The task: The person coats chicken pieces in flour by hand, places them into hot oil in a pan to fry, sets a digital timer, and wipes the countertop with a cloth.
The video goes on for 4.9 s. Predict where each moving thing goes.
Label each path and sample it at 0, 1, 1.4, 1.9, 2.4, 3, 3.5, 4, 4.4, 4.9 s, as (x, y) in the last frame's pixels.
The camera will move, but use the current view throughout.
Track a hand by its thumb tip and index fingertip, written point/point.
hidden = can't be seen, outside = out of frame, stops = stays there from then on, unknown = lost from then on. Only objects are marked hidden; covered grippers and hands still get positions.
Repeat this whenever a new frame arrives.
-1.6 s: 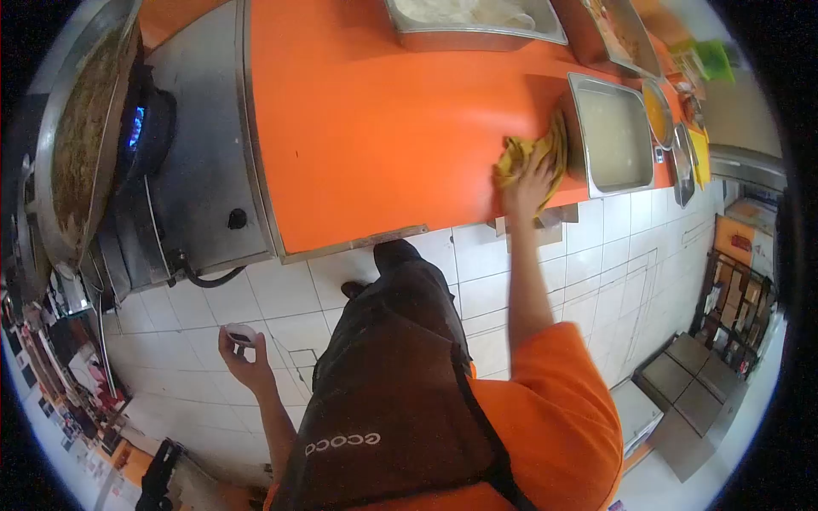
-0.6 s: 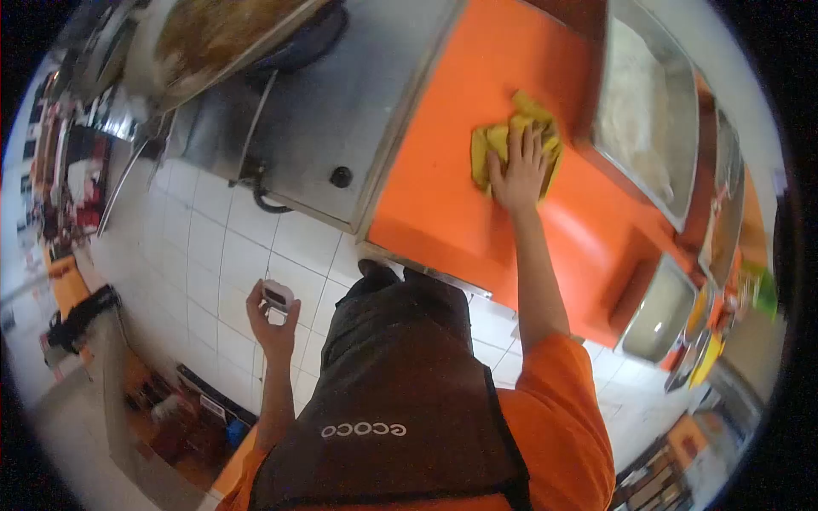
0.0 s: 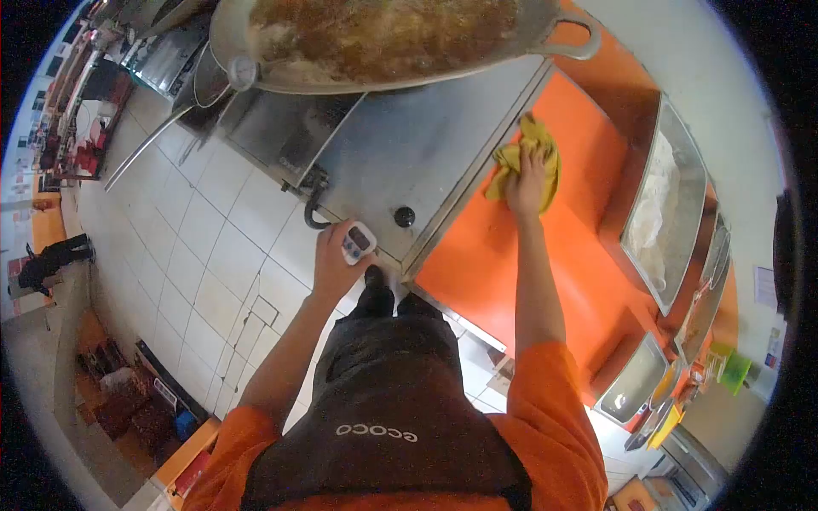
yellow cloth: (525, 164) (387, 144) (401, 154) (349, 178) (378, 160) (418, 149) (376, 252) (472, 300) (495, 342) (550, 406)
white digital timer with dark face: (357, 243) (371, 221) (378, 218) (403, 232) (397, 242) (263, 307) (298, 263) (374, 220) (415, 249) (413, 233)
small black round cap: (404, 217) (404, 217) (404, 217) (406, 227) (408, 236) (271, 292) (309, 249) (385, 213) stops
left hand: (369, 257)/(354, 222) (377, 236)/(369, 201) (385, 231)/(379, 199) (408, 235)/(409, 212) (405, 247)/(407, 230) (267, 296)/(269, 290) (308, 257)/(295, 245) (384, 224)/(379, 207) (428, 261)/(428, 236) (445, 264)/(444, 234)
right hand: (513, 170)/(522, 143) (424, 140)/(423, 121) (418, 166)/(422, 146) (362, 167)/(360, 156) (392, 144)/(388, 129) (447, 169)/(438, 157) (404, 254)/(387, 237) (498, 324)/(496, 307) (515, 367)/(517, 352) (560, 426)/(564, 419)

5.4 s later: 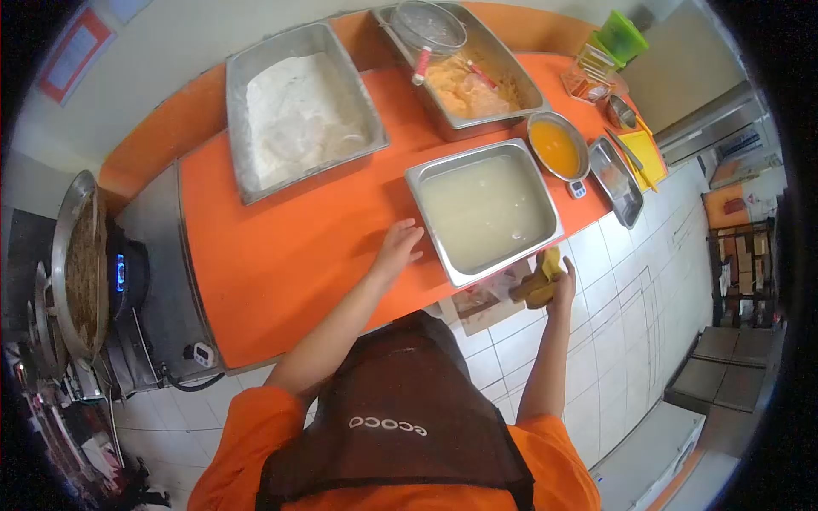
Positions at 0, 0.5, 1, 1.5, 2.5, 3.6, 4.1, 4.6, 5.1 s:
yellow cloth: (539, 281) (547, 264) (514, 286) (461, 309) (445, 242) (412, 177) (539, 206) (462, 236) (443, 229)
steel pan of cloudy water: (484, 210) (482, 211) (425, 238) (351, 266) (345, 269) stops
left hand: (417, 229)/(414, 224) (413, 203)/(421, 214) (345, 242)/(357, 251) (268, 285)/(281, 289) (223, 323)/(220, 319) (262, 234)/(246, 224) (327, 171)/(320, 166) (328, 197)/(317, 193) (324, 201)/(314, 192)
right hand: (555, 275)/(559, 252) (562, 241)/(554, 230) (525, 262)/(515, 256) (462, 287)/(448, 281) (432, 244)/(434, 216) (413, 181)/(423, 153) (531, 199)/(554, 188) (462, 246)/(467, 223) (457, 230)/(454, 215)

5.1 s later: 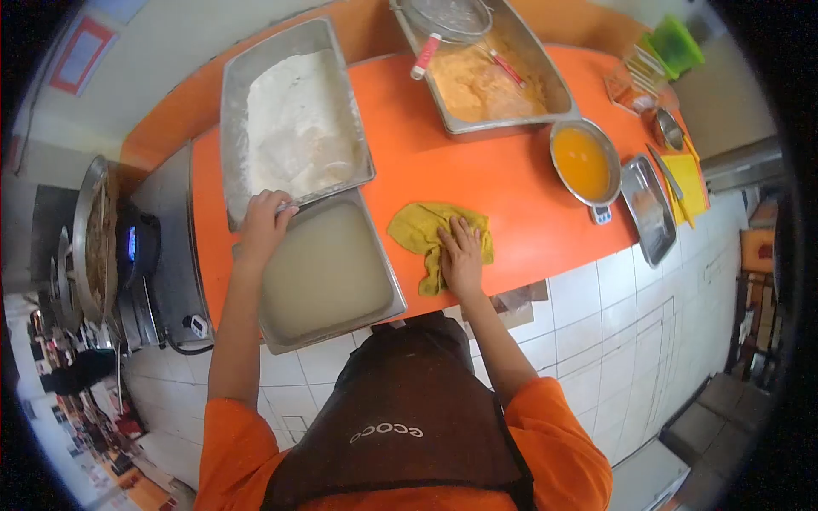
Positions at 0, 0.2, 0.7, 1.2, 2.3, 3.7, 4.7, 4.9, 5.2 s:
yellow cloth: (438, 239) (443, 246) (446, 246) (446, 246) (446, 246) (446, 246) (473, 190) (505, 177) (423, 192)
steel pan of white flour: (295, 123) (292, 122) (274, 132) (272, 127) (282, 113) stops
steel pan of orange breading: (487, 66) (487, 66) (487, 66) (487, 66) (460, 59) (422, 68) (425, 85) stops
mesh strainer with red handle: (447, 15) (447, 15) (447, 15) (447, 15) (447, 15) (284, 52) (291, 53) stops
left hand: (294, 211)/(286, 201) (271, 230)/(252, 208) (247, 280)/(242, 269) (246, 273)/(241, 259) (312, 127)/(295, 106) (237, 112)/(232, 104) (251, 119)/(240, 97) (196, 194)/(178, 181) (235, 277)/(217, 267)
right hand: (445, 248)/(444, 231) (444, 260)/(446, 243) (369, 244)/(370, 215) (346, 143)/(353, 121) (464, 124)/(503, 115) (508, 123)/(519, 115) (450, 190)/(462, 165) (480, 168)/(498, 149) (404, 208)/(404, 185)

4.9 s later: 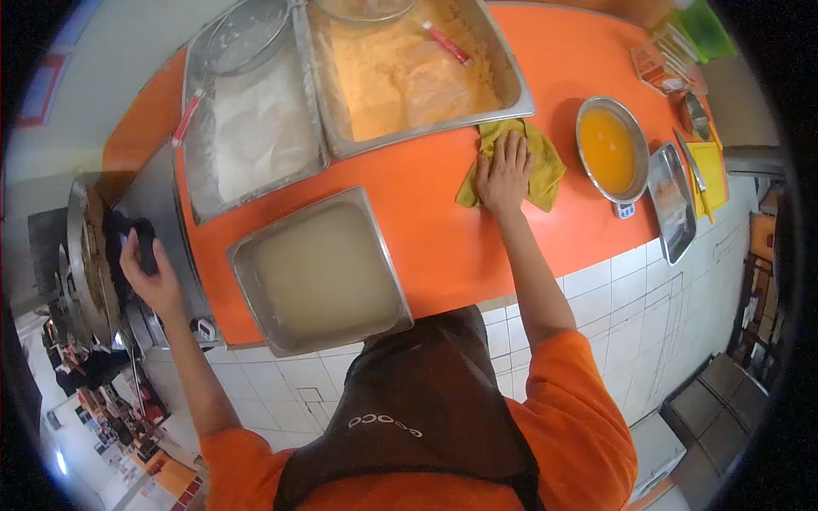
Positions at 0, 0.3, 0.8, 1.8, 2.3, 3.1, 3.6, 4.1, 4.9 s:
yellow cloth: (513, 165) (414, 184) (544, 230) (485, 284) (433, 364) (496, 358) (602, 244) (594, 276) (561, 234)
steel bowl of beaten egg: (611, 149) (611, 149) (611, 149) (605, 162) (526, 216) (452, 227) stops
white digital timer with blue buttons: (624, 210) (624, 210) (624, 210) (624, 210) (624, 210) (624, 210) (623, 207) (535, 293) (239, 310)
left hand: (154, 242)/(133, 232) (211, 319)/(192, 313) (281, 362)/(264, 356) (486, 304)/(476, 294) (428, 376)/(419, 372) (489, 370)/(481, 361) (597, 271)/(598, 244) (545, 324)/(528, 295) (235, 313)/(233, 309)
right hand: (482, 157)/(504, 134) (391, 210)/(389, 183) (524, 245)/(537, 222) (613, 206)/(609, 201) (557, 256)/(551, 248) (548, 299)/(545, 289) (625, 224)/(646, 202) (545, 328)/(551, 286) (554, 251)/(574, 234)

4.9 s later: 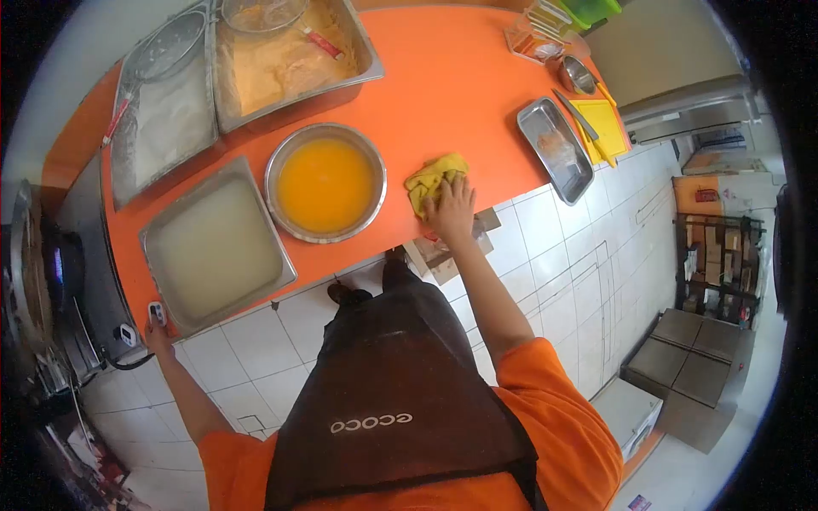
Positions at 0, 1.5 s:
yellow cloth: (436, 183) (557, 235)
left hand: (153, 314)/(151, 313) (536, 147)/(530, 153)
right hand: (431, 198)/(449, 180) (554, 256)/(556, 249)

